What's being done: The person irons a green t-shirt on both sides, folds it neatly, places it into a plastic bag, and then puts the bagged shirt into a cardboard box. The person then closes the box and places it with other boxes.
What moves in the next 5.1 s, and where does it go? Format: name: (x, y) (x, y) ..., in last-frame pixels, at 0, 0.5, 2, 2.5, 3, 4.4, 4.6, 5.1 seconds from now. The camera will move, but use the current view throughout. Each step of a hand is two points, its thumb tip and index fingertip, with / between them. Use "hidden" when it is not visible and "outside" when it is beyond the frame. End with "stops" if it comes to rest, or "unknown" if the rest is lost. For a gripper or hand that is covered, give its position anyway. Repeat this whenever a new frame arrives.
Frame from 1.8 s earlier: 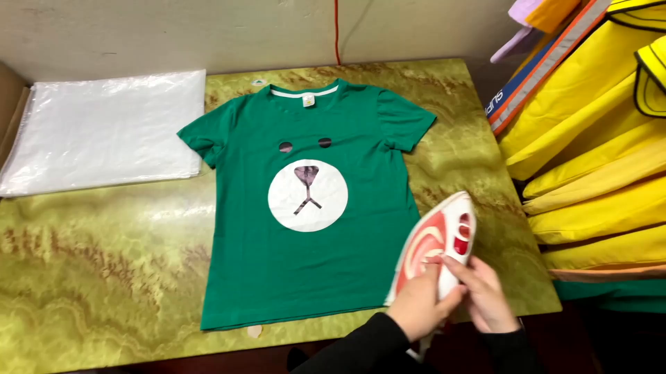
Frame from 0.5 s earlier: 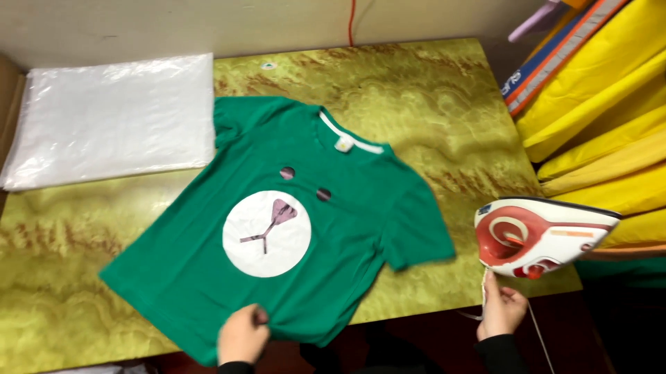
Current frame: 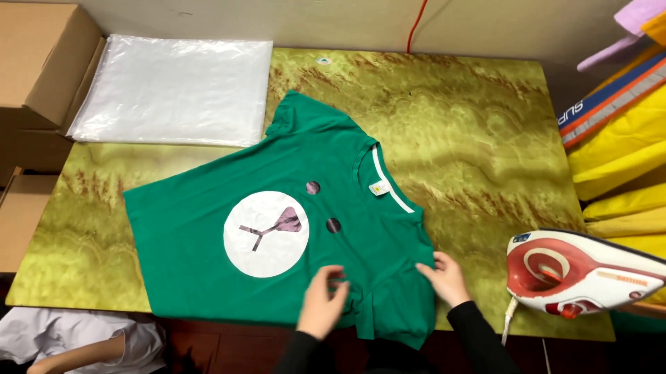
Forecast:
green t-shirt: (281, 231) (267, 237) outside (371, 274) (369, 228) (369, 226) (374, 226) (371, 221)
left hand: (346, 284)/(343, 271) (340, 305)/(337, 300) outside (214, 211)/(220, 201) (281, 147)/(283, 143) (286, 239)/(268, 231) (275, 274)/(269, 263) (267, 282)/(261, 280)
right hand: (416, 266)/(422, 255) (390, 218)/(385, 196) (528, 299)/(537, 298) (516, 208)/(524, 210) (447, 146)/(456, 151) (364, 276)/(372, 248) (426, 311)/(442, 287) (527, 285)/(545, 288)

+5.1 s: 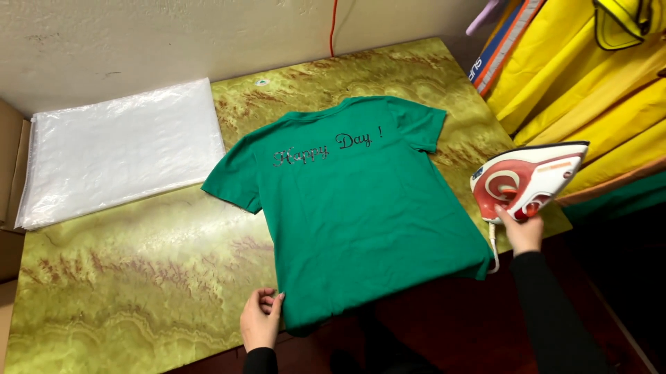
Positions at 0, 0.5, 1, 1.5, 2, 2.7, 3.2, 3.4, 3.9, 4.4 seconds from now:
green t-shirt: (354, 208) (352, 187) stops
red and white iron: (526, 182) (515, 213) (313, 176) (273, 169) (283, 168) (244, 206) (272, 167) (281, 163) (327, 150) (397, 131)
left hand: (280, 295)/(274, 296) (257, 276)/(254, 275) (234, 210)/(221, 197) (241, 211)/(226, 191) (251, 170)/(255, 175) (245, 191)/(251, 196) (264, 177)/(269, 177) (244, 175)/(246, 172) (258, 182)/(250, 165) (258, 187)/(250, 172)
right hand: (497, 207)/(510, 205) (522, 210)/(526, 213) (306, 179)/(300, 174) (265, 163)/(263, 164) (307, 132)/(306, 145) (315, 149)/(317, 165) (259, 161)/(258, 166) (271, 153)/(270, 159) (323, 138)/(323, 140) (405, 112)/(399, 123)

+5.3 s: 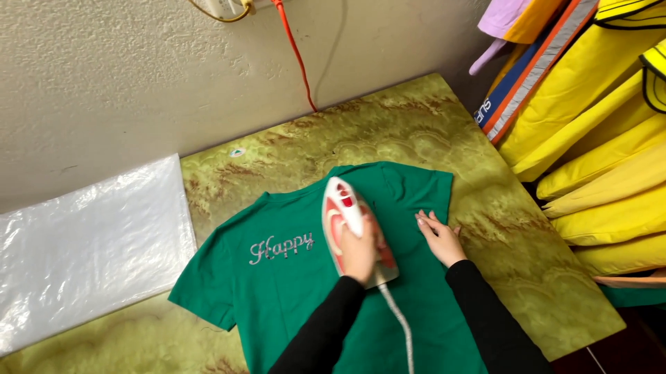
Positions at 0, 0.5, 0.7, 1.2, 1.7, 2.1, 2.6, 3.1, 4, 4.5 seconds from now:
red and white iron: (356, 231) (240, 293) (274, 288) (393, 231) (479, 219) (450, 205) (431, 219) (401, 222) (287, 357) (275, 360)
left hand: (381, 215)/(369, 223) (244, 277)/(242, 284) (280, 268)/(290, 276) (344, 251)/(326, 233) (311, 274)/(281, 251) (364, 238)/(348, 218) (473, 223)/(458, 221) (438, 226)/(420, 225) (247, 365)/(255, 364) (262, 345)/(246, 317)
right hand: (418, 220)/(413, 215) (415, 221)/(410, 217) (378, 234)/(376, 232) (398, 230)/(402, 217) (498, 218)/(504, 209) (463, 209)/(467, 193) (456, 185)/(451, 179) (428, 194)/(428, 193) (281, 362)/(281, 350) (261, 366)/(270, 350)

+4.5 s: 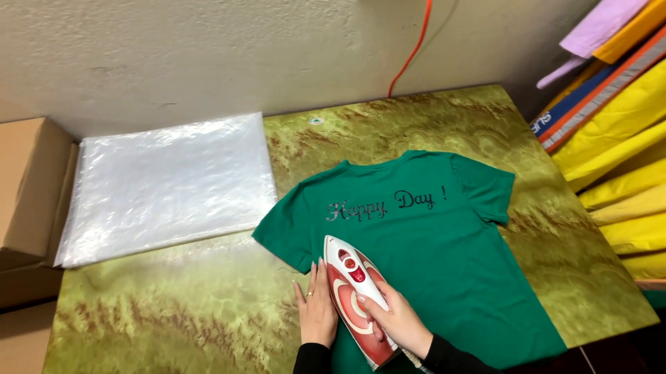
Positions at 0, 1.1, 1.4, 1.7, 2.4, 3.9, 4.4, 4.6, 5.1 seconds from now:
red and white iron: (362, 299) (526, 271) (517, 267) (517, 268) (366, 331) outside (637, 365) (605, 345) (613, 346)
left hand: (336, 292)/(324, 264) (408, 272)/(407, 258) (534, 292)/(524, 288) (556, 294)/(534, 292) (383, 336)/(380, 329) outside/(333, 371) outside/(333, 369) (411, 371)/(401, 347) (619, 367)/(599, 350)
right hand: (359, 298)/(358, 290) (528, 275)/(516, 275) (538, 273)/(524, 268) (550, 278)/(513, 284) (513, 271)/(515, 272) (511, 371)/outside (629, 360)/outside (606, 348)/(603, 355) (628, 333)/(575, 318)

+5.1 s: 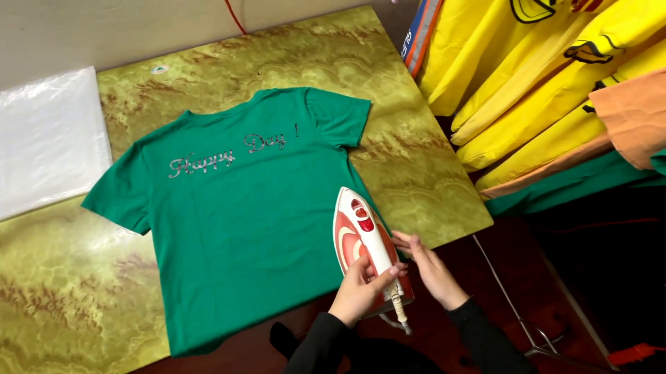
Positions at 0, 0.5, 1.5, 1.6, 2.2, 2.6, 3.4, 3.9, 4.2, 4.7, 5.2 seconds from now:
green t-shirt: (255, 218) (255, 218) (255, 218) (255, 218) (255, 218) (255, 218) (262, 195) (252, 174) stops
red and white iron: (367, 249) (288, 295) (359, 266) (382, 259) (440, 192) (459, 215) (469, 215) (469, 215) (469, 215) (403, 220) (160, 298)
left hand: (397, 269)/(396, 257) (295, 326)/(293, 314) (393, 310)/(382, 284) (413, 313)/(402, 282) (251, 295)/(248, 285) (211, 293)/(196, 281) (213, 244)/(192, 229) (195, 231)/(175, 216) (171, 296)/(165, 289) (186, 281)/(183, 289) (184, 279)/(179, 286)
right hand: (414, 237)/(391, 232) (396, 258)/(388, 243) (356, 271)/(355, 257) (378, 277)/(376, 249) (435, 237)/(442, 209) (447, 248)/(452, 237) (330, 193)/(334, 171) (345, 189)/(348, 179) (435, 260)/(457, 268) (404, 231)/(417, 229) (164, 285)/(181, 283)

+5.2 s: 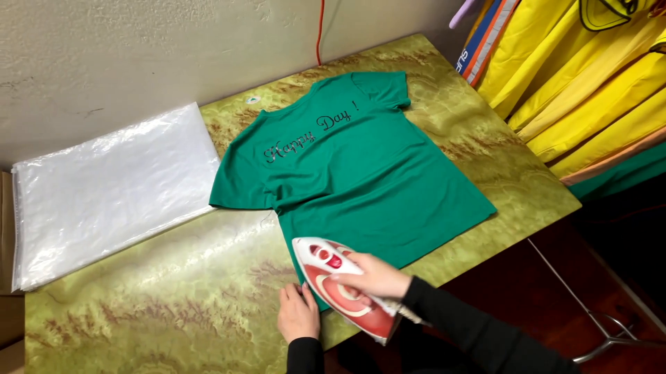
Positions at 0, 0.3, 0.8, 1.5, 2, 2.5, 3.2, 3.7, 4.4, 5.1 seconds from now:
green t-shirt: (354, 187) (354, 187) (354, 187) (354, 187) (354, 187) (354, 187) (354, 187) (354, 187) (346, 191) (419, 196)
red and white iron: (346, 286) (361, 273) (497, 213) (490, 202) (469, 213) (357, 303) (494, 172) (556, 139) (587, 164) (587, 164)
left hand: (306, 285)/(301, 293) (305, 286)/(301, 296) (302, 291)/(297, 300) (497, 226)/(477, 223) (502, 232)/(493, 231) (356, 337)/(352, 325) (520, 217)/(490, 202) (356, 238)/(352, 230) (328, 269)/(302, 261) (361, 272)/(338, 278)
right hand: (332, 279)/(340, 278) (349, 264)/(353, 262) (494, 197)/(503, 208) (484, 193)/(487, 209) (491, 203)/(476, 198) (488, 203)/(476, 198) (483, 196)/(474, 187) (542, 187)/(542, 164) (539, 225)/(552, 231) (497, 181)/(494, 171)

